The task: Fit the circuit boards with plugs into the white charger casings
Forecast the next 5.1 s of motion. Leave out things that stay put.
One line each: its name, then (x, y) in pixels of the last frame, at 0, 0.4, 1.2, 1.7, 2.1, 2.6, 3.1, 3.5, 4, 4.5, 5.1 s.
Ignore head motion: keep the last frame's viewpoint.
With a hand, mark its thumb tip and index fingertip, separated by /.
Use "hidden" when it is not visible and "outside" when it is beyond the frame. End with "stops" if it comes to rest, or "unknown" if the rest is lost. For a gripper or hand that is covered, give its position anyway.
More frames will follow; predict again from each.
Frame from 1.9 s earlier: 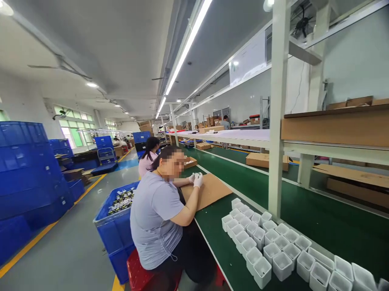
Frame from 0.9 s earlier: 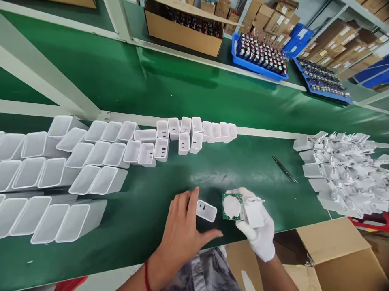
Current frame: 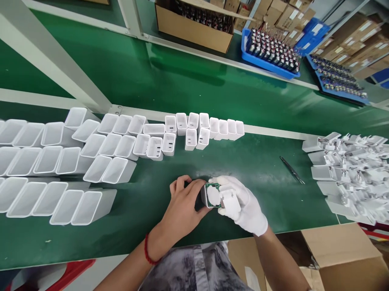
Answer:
right hand: (218, 211)/(217, 186) (218, 212)/(218, 181) (215, 207)/(212, 184) (215, 205)/(211, 184) (215, 203)/(211, 182) (216, 204)/(211, 181) (223, 205)/(219, 182) (219, 204)/(214, 185) (218, 202)/(212, 184) (219, 202)/(213, 184) (216, 204)/(210, 186)

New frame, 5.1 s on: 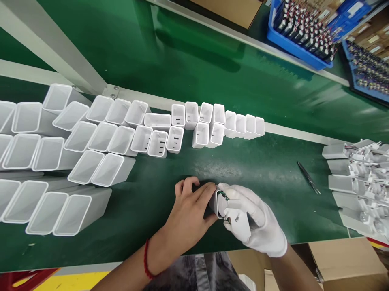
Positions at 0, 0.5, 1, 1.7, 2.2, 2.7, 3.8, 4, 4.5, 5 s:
right hand: (228, 216)/(225, 199) (223, 223)/(233, 183) (216, 214)/(222, 189) (225, 225)/(230, 193) (223, 223)/(229, 192) (222, 222)/(227, 193) (223, 223)/(228, 192) (222, 222)/(229, 191) (223, 223)/(229, 190) (223, 222)/(228, 194)

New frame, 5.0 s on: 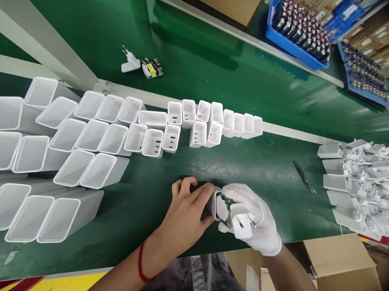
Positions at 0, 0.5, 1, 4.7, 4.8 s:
white charger casing: (215, 205) (215, 204) (215, 204) (301, 113) (300, 109)
green circuit board with white plug: (233, 216) (232, 216) (231, 215) (315, 99) (311, 97)
right hand: (220, 223)/(226, 195) (220, 223)/(224, 194) (221, 221)/(223, 194) (302, 105)/(305, 106) (302, 104)/(305, 105)

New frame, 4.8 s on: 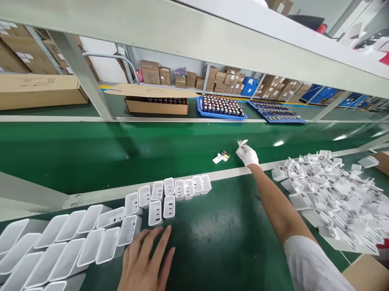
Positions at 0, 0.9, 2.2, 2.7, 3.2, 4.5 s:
white charger casing: (241, 152) (251, 166) stops
green circuit board with white plug: (242, 143) (252, 159) stops
white charger casing: (169, 207) (186, 272) outside outside outside (200, 268)
green circuit board with white plug: (221, 157) (248, 185) outside outside outside (204, 256)
right hand: (239, 148)/(243, 148) (246, 189)/(240, 174) outside/(190, 271) outside/(193, 271) outside/(184, 268) (220, 274)/(214, 260)

